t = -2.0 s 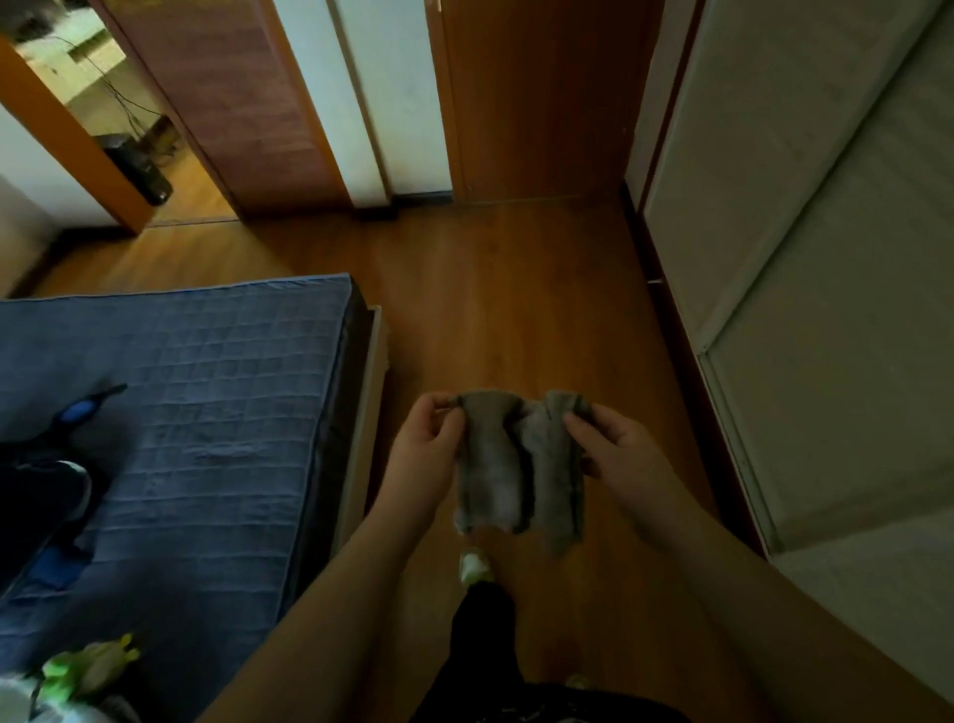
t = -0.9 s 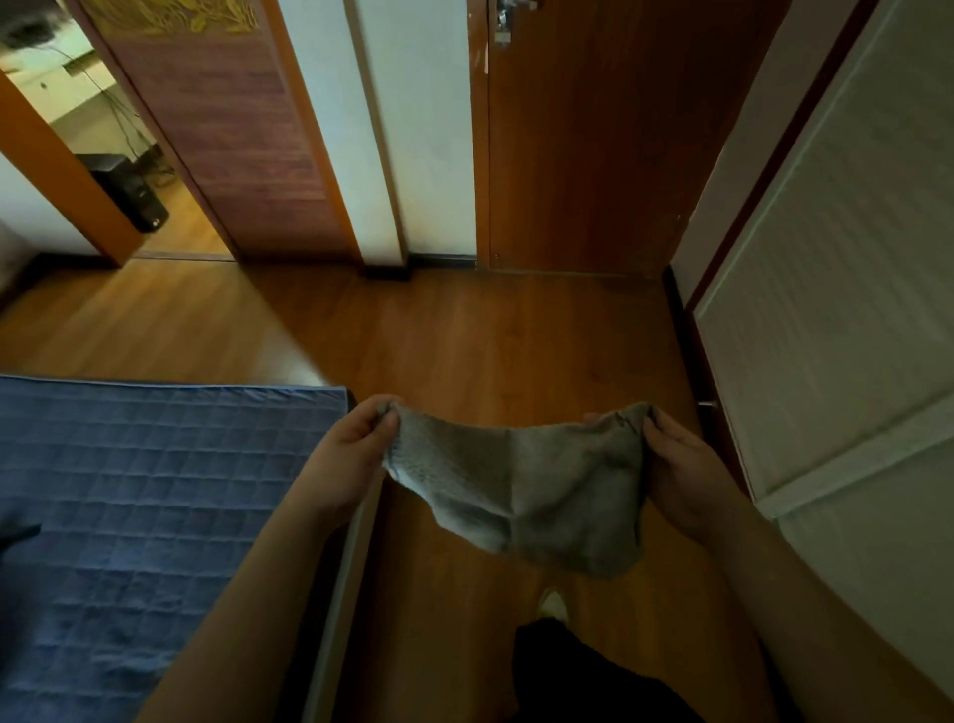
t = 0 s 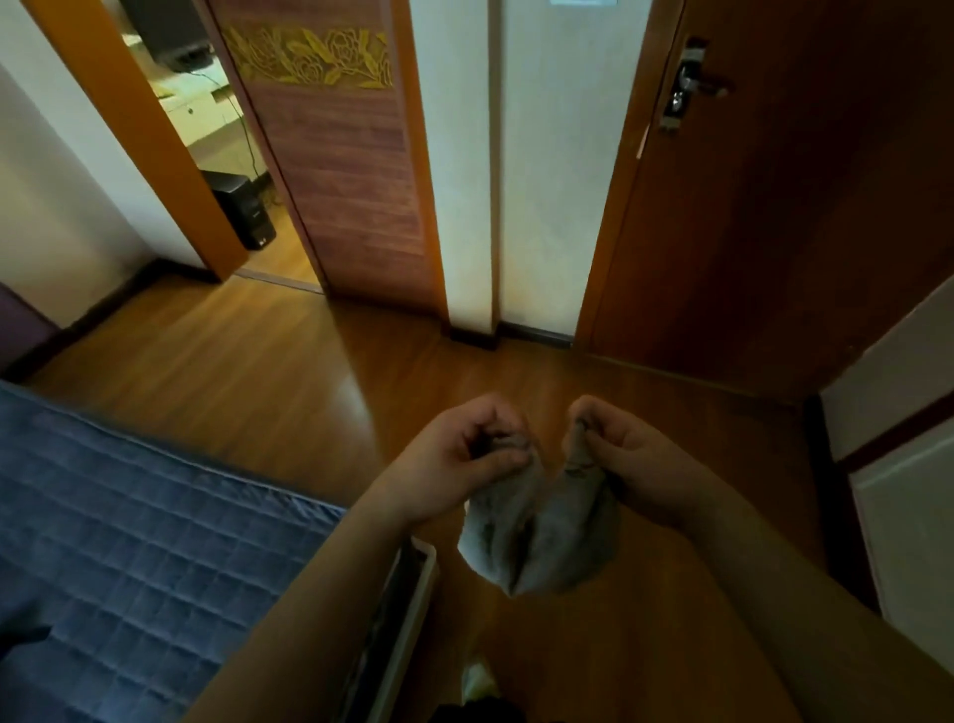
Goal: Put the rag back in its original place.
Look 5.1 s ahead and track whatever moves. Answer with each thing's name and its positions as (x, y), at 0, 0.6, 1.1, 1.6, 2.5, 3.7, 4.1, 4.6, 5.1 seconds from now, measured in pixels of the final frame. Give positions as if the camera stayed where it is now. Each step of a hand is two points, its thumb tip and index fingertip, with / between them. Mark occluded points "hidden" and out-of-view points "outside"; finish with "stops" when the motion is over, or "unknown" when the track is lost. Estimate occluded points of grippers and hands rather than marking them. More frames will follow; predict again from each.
gray cleaning rag: (537, 529) (549, 305) (513, 216) (394, 217) (306, 192) (160, 193) (131, 180) (94, 180) (50, 199)
left hand: (522, 452)/(530, 433) (554, 264)/(573, 238) (508, 196)/(501, 189) (396, 188)/(385, 177) (288, 167)/(280, 152) (146, 171)/(144, 167) (110, 162)/(107, 159) (17, 186)/(20, 187) outside
right hand: (571, 429)/(566, 431) (548, 278)/(547, 268) (524, 200)/(517, 210) (400, 198)/(392, 194) (328, 203)/(324, 211) (156, 172)/(154, 182) (133, 170)/(142, 181) (139, 165)/(141, 167) (65, 174)/(66, 177)

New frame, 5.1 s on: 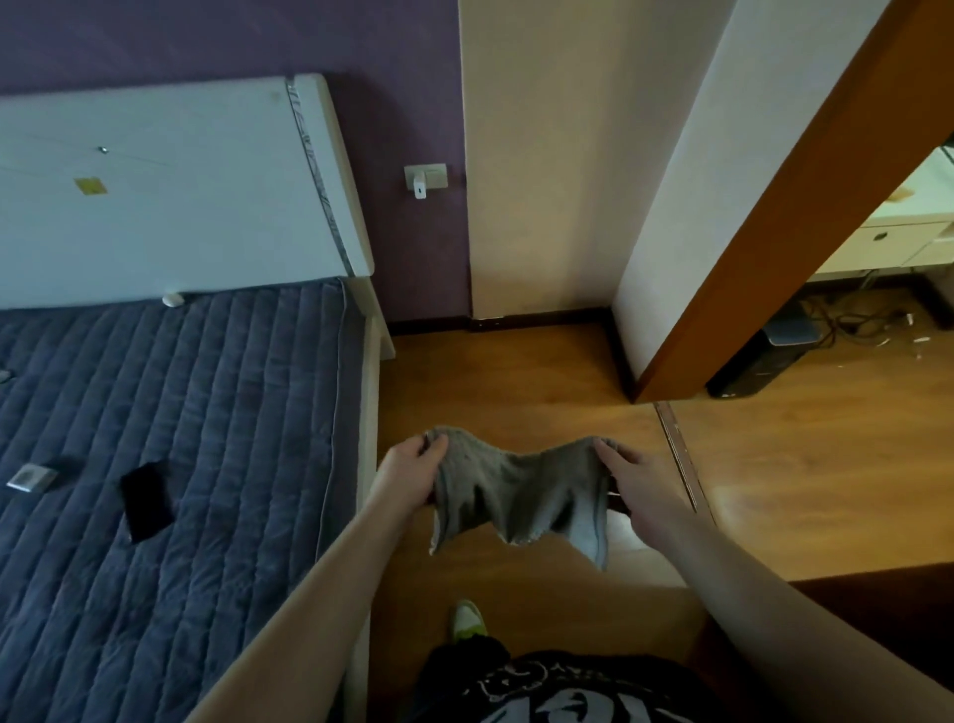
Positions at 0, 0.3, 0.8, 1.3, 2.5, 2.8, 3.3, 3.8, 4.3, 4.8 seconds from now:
gray cleaning rag: (520, 492) (500, 433) (534, 334) (576, 270) (608, 172) (627, 189) (662, 190) (654, 183) (602, 176) (600, 192)
left hand: (447, 434)/(449, 442) (485, 405)/(490, 424) (545, 316)/(541, 330) (560, 245)/(566, 250) (604, 169)/(606, 142) (640, 170)/(641, 169) (650, 147)/(644, 157) (625, 153)/(622, 160) (570, 141)/(572, 149) (582, 155)/(578, 169)
right hand: (592, 441)/(587, 445) (516, 413)/(501, 418) (544, 355)/(524, 326) (606, 259)/(602, 237) (618, 161)/(619, 144) (641, 173)/(650, 153) (683, 203)/(688, 201) (690, 174)/(678, 183) (645, 175)/(636, 177) (630, 185)/(629, 205)

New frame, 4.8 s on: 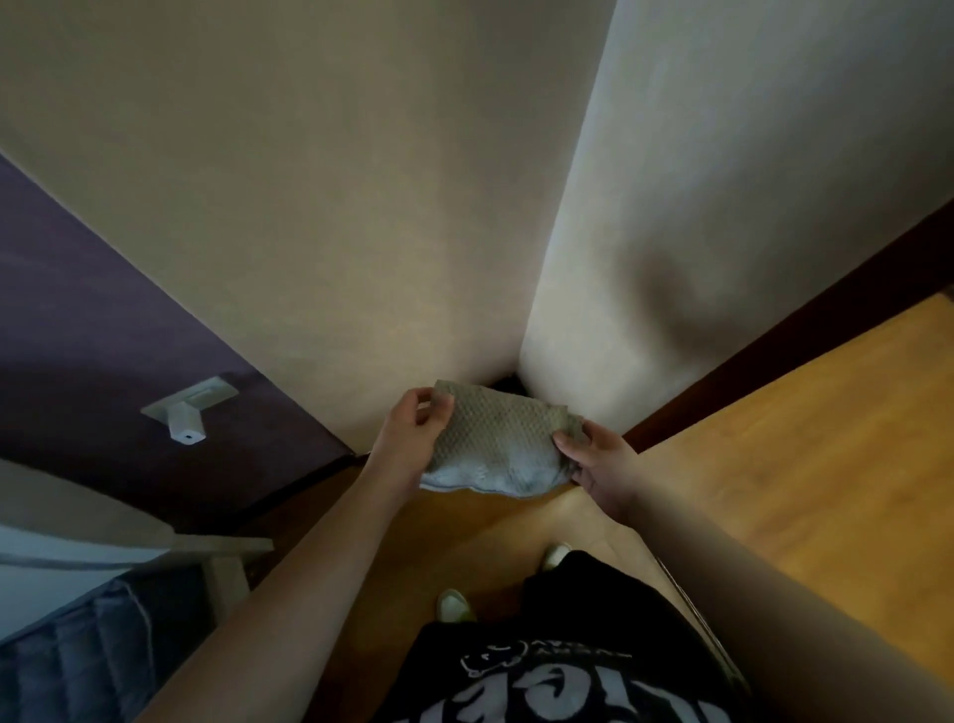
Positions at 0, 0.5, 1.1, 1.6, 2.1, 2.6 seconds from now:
gray cleaning rag: (501, 441) (523, 397) (496, 423) (499, 429) (494, 422) (500, 417)
left hand: (450, 390)/(449, 397) (484, 375)/(482, 364) (474, 422)/(462, 408) (481, 433)/(474, 420) (489, 427)/(483, 411) (500, 427)/(492, 407)
right hand: (548, 433)/(546, 422) (555, 363)/(555, 366) (521, 413)/(522, 399) (518, 417)/(520, 409) (505, 425)/(501, 409) (504, 417)/(508, 401)

